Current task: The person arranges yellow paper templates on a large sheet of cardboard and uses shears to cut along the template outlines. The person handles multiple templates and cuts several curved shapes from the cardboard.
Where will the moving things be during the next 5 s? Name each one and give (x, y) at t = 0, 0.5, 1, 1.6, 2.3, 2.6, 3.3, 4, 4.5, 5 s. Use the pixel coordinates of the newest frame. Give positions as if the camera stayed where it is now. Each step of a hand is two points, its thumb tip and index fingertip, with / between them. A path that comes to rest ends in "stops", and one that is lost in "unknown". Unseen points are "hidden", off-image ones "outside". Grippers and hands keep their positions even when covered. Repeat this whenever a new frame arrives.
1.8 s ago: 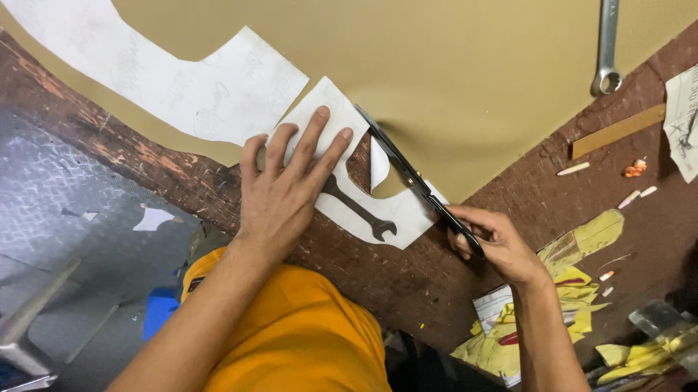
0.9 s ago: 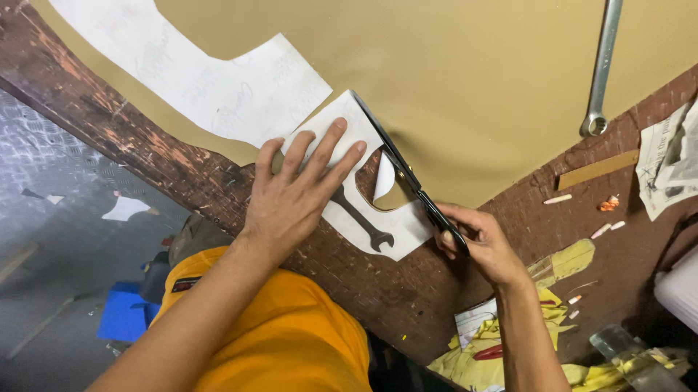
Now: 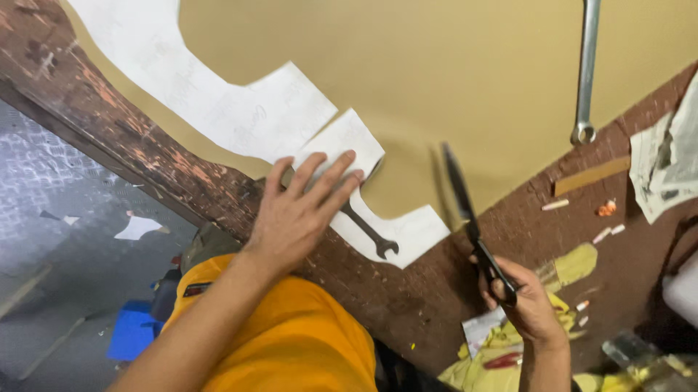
black shears: (472, 229) (524, 228) (521, 215) stops
left hand: (317, 199)/(354, 164) (305, 197)/(347, 161) (305, 191)/(351, 161) (199, 79)/(231, 62) (108, 39)/(117, 3) (175, 145)/(209, 119) (208, 143)/(253, 139) (310, 114)/(337, 73) (333, 79)/(336, 75) (331, 81)/(330, 74)
right hand: (488, 281)/(473, 257) (500, 278)/(520, 264) (402, 256)/(435, 244) (495, 283)/(533, 278) (425, 252)/(447, 247) (395, 239)/(417, 241) (399, 233)/(415, 235) stops

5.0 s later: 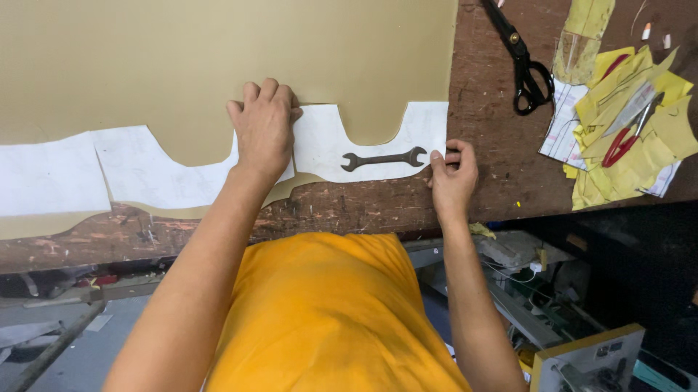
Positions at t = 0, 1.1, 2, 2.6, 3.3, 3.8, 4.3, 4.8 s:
black shears: (518, 50) (518, 50) (515, 84) (383, 201) (381, 198) (374, 199) (372, 203) (367, 205)
left hand: (297, 111)/(292, 108) (300, 148)/(306, 120) (291, 174)/(294, 154) (285, 172)/(289, 153) (284, 175)/(290, 147) (277, 158)/(284, 151) (274, 155)/(285, 150) (272, 154)/(295, 147)
right hand: (434, 152)/(446, 145) (505, 132)/(530, 109) (543, 126)/(527, 130) (429, 224)/(413, 220) (427, 222)/(409, 214) (421, 229)/(402, 217) (416, 231)/(398, 221) (410, 232)/(391, 222)

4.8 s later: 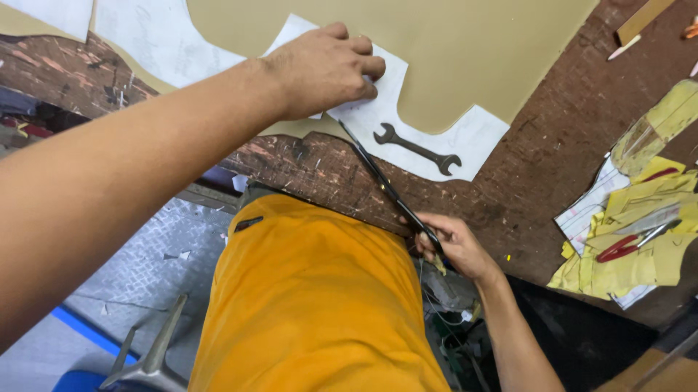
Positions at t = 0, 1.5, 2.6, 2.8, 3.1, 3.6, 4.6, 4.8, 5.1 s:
black shears: (390, 192) (391, 182) (299, 177) (295, 171) (286, 177) (295, 162) (295, 154) stops
left hand: (337, 91)/(362, 96) (340, 95)/(353, 99) (350, 69)/(354, 81) (359, 65)/(371, 79) (386, 67)/(377, 70) (379, 66)/(367, 67) (353, 76)/(372, 68) stops
right hand: (423, 238)/(406, 220) (432, 221)/(413, 203) (270, 233)/(279, 211) (265, 229)/(275, 207) (258, 230)/(266, 210) (260, 217)/(270, 196) (268, 202)/(276, 181) stops

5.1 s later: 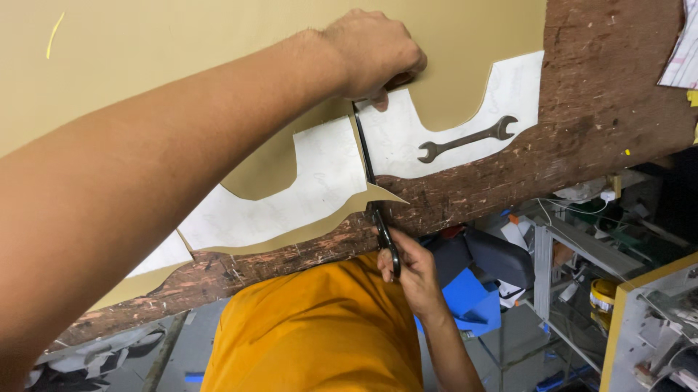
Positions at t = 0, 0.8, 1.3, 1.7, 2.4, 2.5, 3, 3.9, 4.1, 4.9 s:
black shears: (373, 194) (565, 154) (586, 55) (595, 30) (579, 13) stops
small dark open-end wrench: (468, 139) (513, 143) (502, 143) outside outside stops
white U-shaped template piece: (457, 148) (457, 148) (457, 148) (457, 148) (462, 153) (482, 146) (450, 117) (200, 119) (119, 62) (103, 36)
left hand: (378, 104)/(392, 83) (458, 172)/(466, 146) (455, 161)/(462, 144) (422, 19)/outside (483, 158)/(478, 124) (480, 159)/(473, 132) (470, 139)/(453, 114) (41, 134)/outside outside (103, 232)/(70, 209)
right hand: (386, 255)/(377, 230) (569, 214)/(559, 191) (619, 111)/(634, 81) (624, 87)/(651, 53) (504, 102)/(516, 70) (512, 103)/(518, 82) outside (285, 18)/outside outside (386, 12)/outside

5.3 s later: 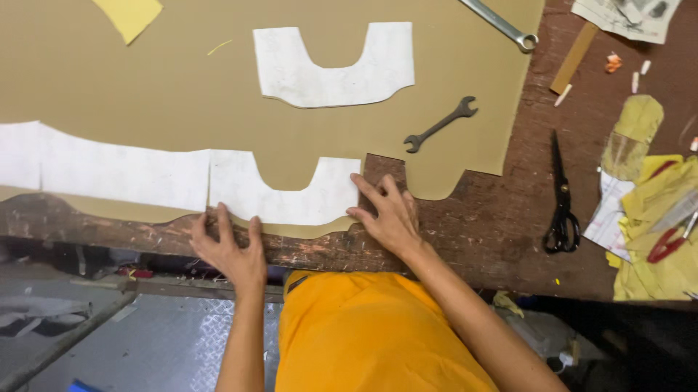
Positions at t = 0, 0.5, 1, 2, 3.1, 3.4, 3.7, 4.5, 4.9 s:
black shears: (562, 194) (562, 194) (562, 194) (562, 194) (562, 194) (558, 196) (562, 204) (517, 203) (506, 204)
left hand: (259, 218)/(221, 202) (270, 218)/(228, 202) (269, 220)/(228, 203) (276, 222)/(230, 202) (385, 263)/(398, 242) (456, 246)/(459, 212) (458, 243)/(455, 216) (466, 248)/(462, 223) (467, 250)/(463, 225)
right hand: (354, 211)/(358, 176) (347, 211)/(354, 173) (349, 212)/(356, 176) (349, 209)/(356, 168) (557, 241)/(576, 216) (559, 245)/(576, 228) (594, 253)/(581, 243) (569, 222)/(544, 211) (555, 221)/(531, 210)

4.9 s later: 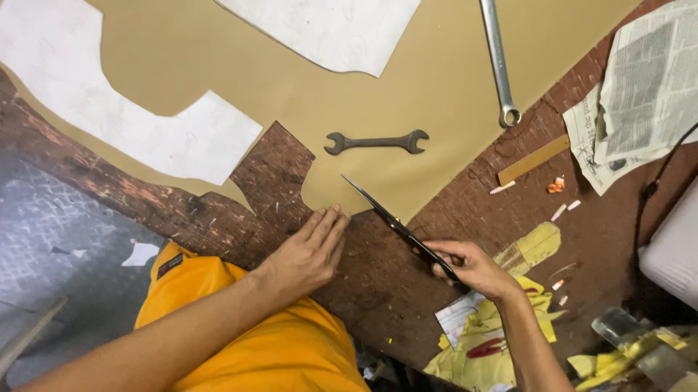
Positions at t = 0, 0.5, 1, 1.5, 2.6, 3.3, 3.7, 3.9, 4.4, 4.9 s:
black shears: (401, 229) (386, 213) (431, 211) (437, 192) (385, 181) (385, 181) (449, 179) (445, 181) (406, 197) (207, 244)
small dark open-end wrench: (376, 143) (376, 143) (376, 143) (376, 143) (24, 47) (19, 69) (19, 69) (92, 57) (78, 49) (45, 37)
half-round tan scrap: (330, 193) (333, 197) (345, 230) (315, 214) stops
left hand: (325, 257)/(338, 227) (328, 261)/(339, 231) (322, 265)/(343, 245) (129, 164)/(110, 134) (57, 91)/outside (60, 140)/(41, 99) (126, 143)/(140, 112) (101, 101)/(122, 78) (131, 123)/(161, 105) (164, 113)/(203, 76)
right hand: (434, 269)/(420, 246) (419, 254)/(407, 232) (451, 250)/(446, 227) (425, 226)/(441, 211) (57, 70)/(47, 45) (429, 164)/(440, 158) (442, 220)/(463, 212) (436, 221)/(459, 214) (400, 240)/(394, 230) (179, 299)/(190, 273)

